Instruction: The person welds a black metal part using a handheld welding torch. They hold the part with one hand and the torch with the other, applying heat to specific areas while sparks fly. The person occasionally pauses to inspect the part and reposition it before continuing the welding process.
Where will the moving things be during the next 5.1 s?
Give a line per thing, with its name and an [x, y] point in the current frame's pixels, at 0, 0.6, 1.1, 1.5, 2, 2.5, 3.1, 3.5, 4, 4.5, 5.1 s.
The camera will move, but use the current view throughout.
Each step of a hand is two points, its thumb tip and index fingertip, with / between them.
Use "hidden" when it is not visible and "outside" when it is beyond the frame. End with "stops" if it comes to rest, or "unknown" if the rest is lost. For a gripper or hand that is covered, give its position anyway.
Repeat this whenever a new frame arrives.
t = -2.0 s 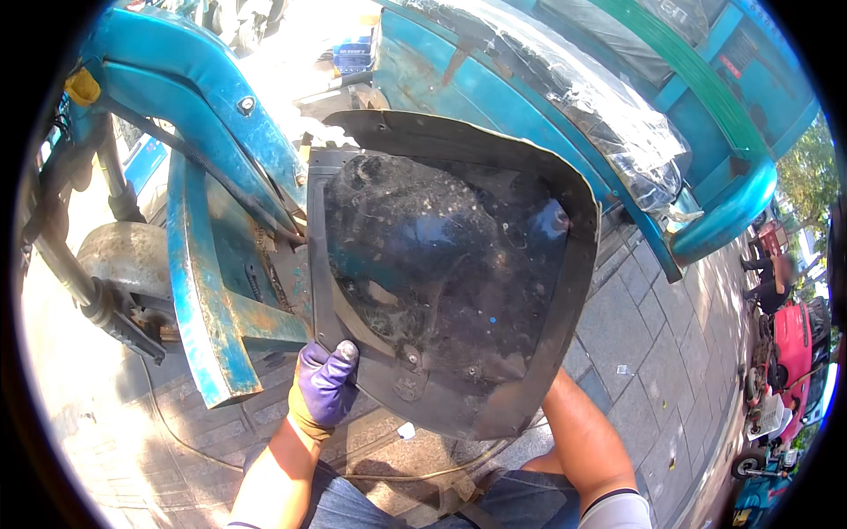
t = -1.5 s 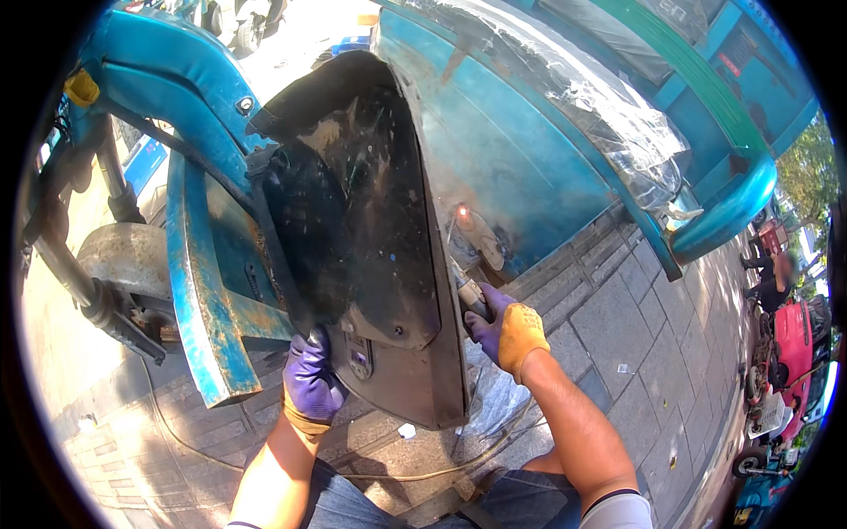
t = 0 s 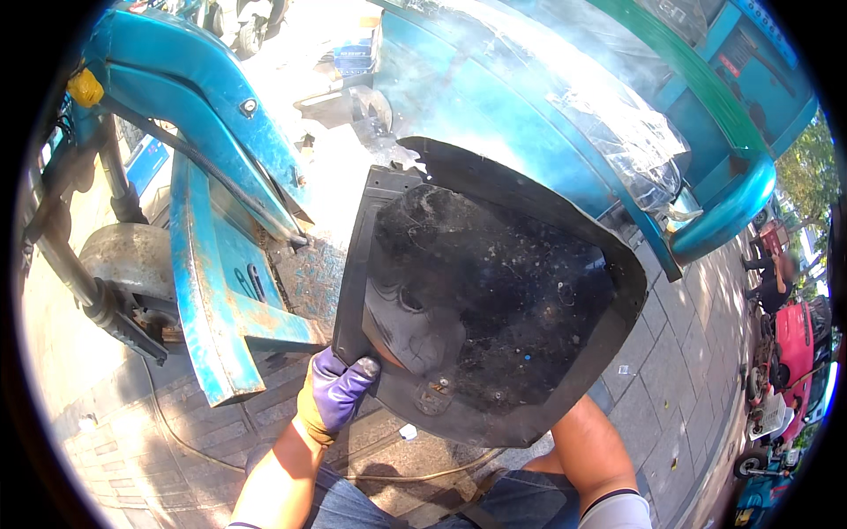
black handheld welding shield: [487, 294] [340, 239] [481, 290] [324, 240] [477, 293] [377, 247] [428, 232] [449, 233] [454, 238] [463, 240] [405, 441]
welding torch (electrode holder): hidden [467, 285] [460, 289] [455, 293] [456, 317] [457, 343] [472, 359] [481, 367] [499, 356] [504, 352] [542, 353]
left hand: [373, 360]/[379, 355] [305, 326]/[332, 319] [368, 361]/[376, 351] [299, 330]/[328, 327] [371, 358]/[375, 354] [310, 332]/[334, 318] [324, 312]/[337, 297] [341, 302]/[348, 286] [337, 303]/[343, 288] [345, 311]/[356, 296] [342, 410]/[334, 406]
right hand: [495, 346]/[497, 317] [476, 312]/[485, 284] [492, 346]/[493, 319] [470, 322]/[475, 294] [486, 335]/[491, 307] [460, 361]/[464, 344] [496, 382]/[494, 364] [507, 389]/[505, 372] [522, 378]/[519, 362] [527, 372]/[523, 358] [563, 366]/[562, 359]

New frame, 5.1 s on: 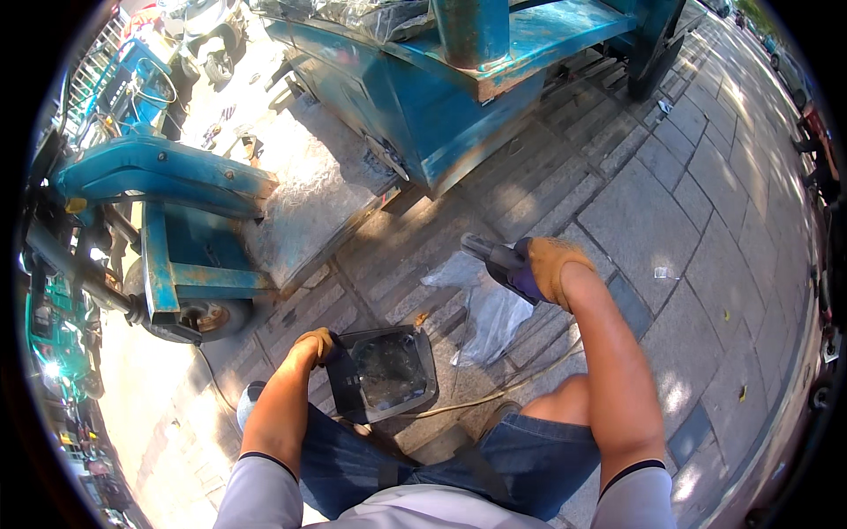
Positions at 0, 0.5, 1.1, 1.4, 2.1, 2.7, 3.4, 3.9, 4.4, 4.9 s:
welding torch (electrode holder): [496, 259] [498, 269] [501, 271] [486, 268] [475, 274] [477, 273] [480, 274] [485, 275] stops
long thin welding rod: hidden hidden hidden hidden [396, 313] [407, 311] [408, 308] [401, 301] [332, 217] [201, 20]
left hand: [337, 351]/[333, 349] [461, 367]/[462, 366] [456, 376]/[457, 376] [442, 360]/[439, 361] [354, 329]/[357, 325] [367, 320]/[367, 319] [373, 313]/[375, 313] [370, 315]/[370, 312] [170, 72]/[204, 59] [203, 71]/[242, 62]
right hand: [524, 272]/[530, 264] [521, 282]/[532, 277] [519, 291]/[530, 278] [507, 288]/[518, 272] [487, 288]/[507, 277] [515, 289]/[516, 278] [523, 287]/[523, 279] [524, 285]/[521, 276] [528, 287]/[522, 275] [518, 288]/[522, 278]

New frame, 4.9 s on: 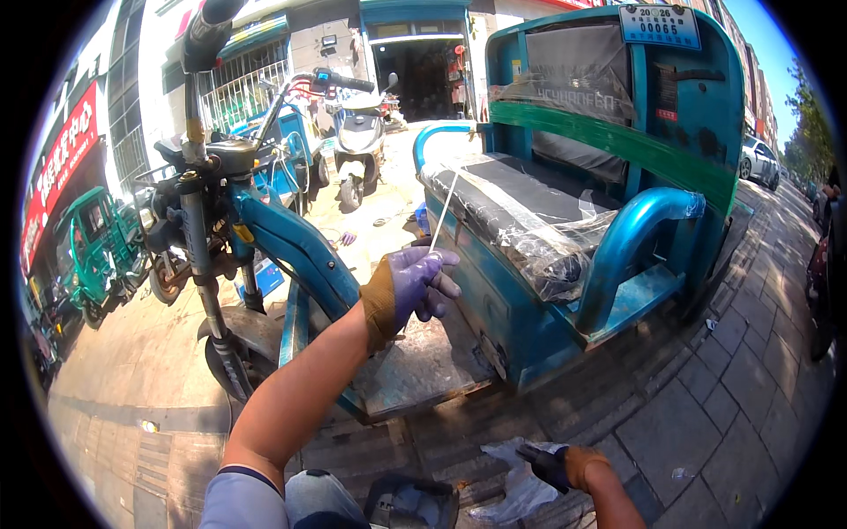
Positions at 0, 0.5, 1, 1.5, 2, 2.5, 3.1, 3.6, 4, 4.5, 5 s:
black handheld welding shield: [413, 504] [413, 504] [413, 504] [413, 504] [413, 504] [418, 512] [375, 496] [208, 515] hidden hidden hidden
welding torch (electrode holder): [539, 460] [541, 463] [538, 463] [539, 463] [540, 464] [540, 477] [505, 495] outside outside outside hidden
long thin welding rod: [443, 214] [494, 425] [490, 432] [493, 433] [440, 439] [417, 476] [382, 493] [255, 481] hidden hidden hidden
left hand: [437, 257]/[456, 263] [459, 460]/[463, 460] [456, 463]/[458, 467] [457, 464]/[460, 465] [400, 449]/[395, 448] [404, 486]/[408, 472] [347, 487]/[345, 484] [186, 488]/[182, 481] unknown
right hand: [557, 471]/[562, 466] [566, 473]/[567, 470] [564, 470]/[566, 470] [566, 471]/[567, 470] [564, 473]/[564, 470] [552, 488]/[562, 483] [519, 509]/[524, 505] outside outside unknown

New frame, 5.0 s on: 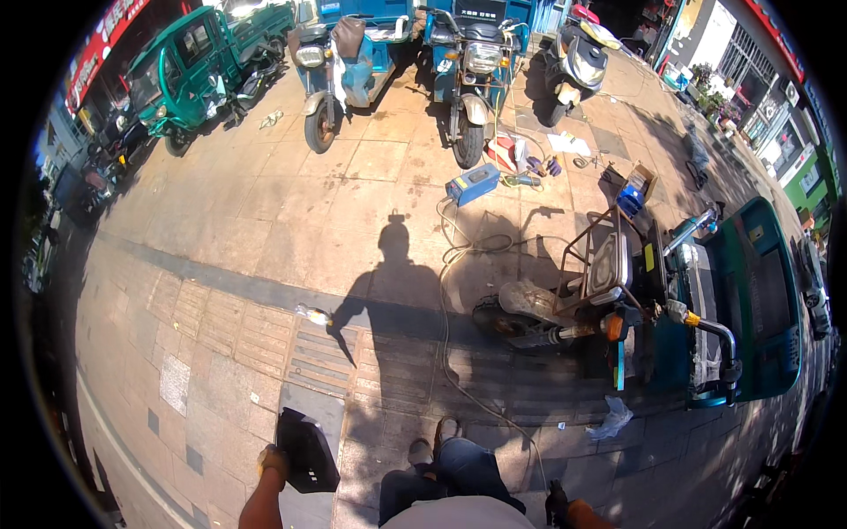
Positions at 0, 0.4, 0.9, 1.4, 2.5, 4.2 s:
black handheld welding shield: [307, 452] [283, 363] [336, 209] [546, 108] [683, 189] [676, 214]
welding torch (electrode holder): [556, 501] [514, 466] [473, 359] hidden [546, 166] [638, 241]
long thin welding rod: hidden hidden [356, 172] hidden [706, 190] [714, 206]
left hand: [284, 457]/[279, 454] [257, 366]/[257, 358] [333, 188]/[326, 186] [528, 91]/[532, 94] [688, 170]/[688, 172] [685, 198]/[688, 205]
right hand: [565, 501]/[570, 496] [528, 466]/[533, 466] [501, 321]/[505, 328] [517, 226]/[517, 233] [564, 180]/[561, 185] [639, 236]/[636, 235]

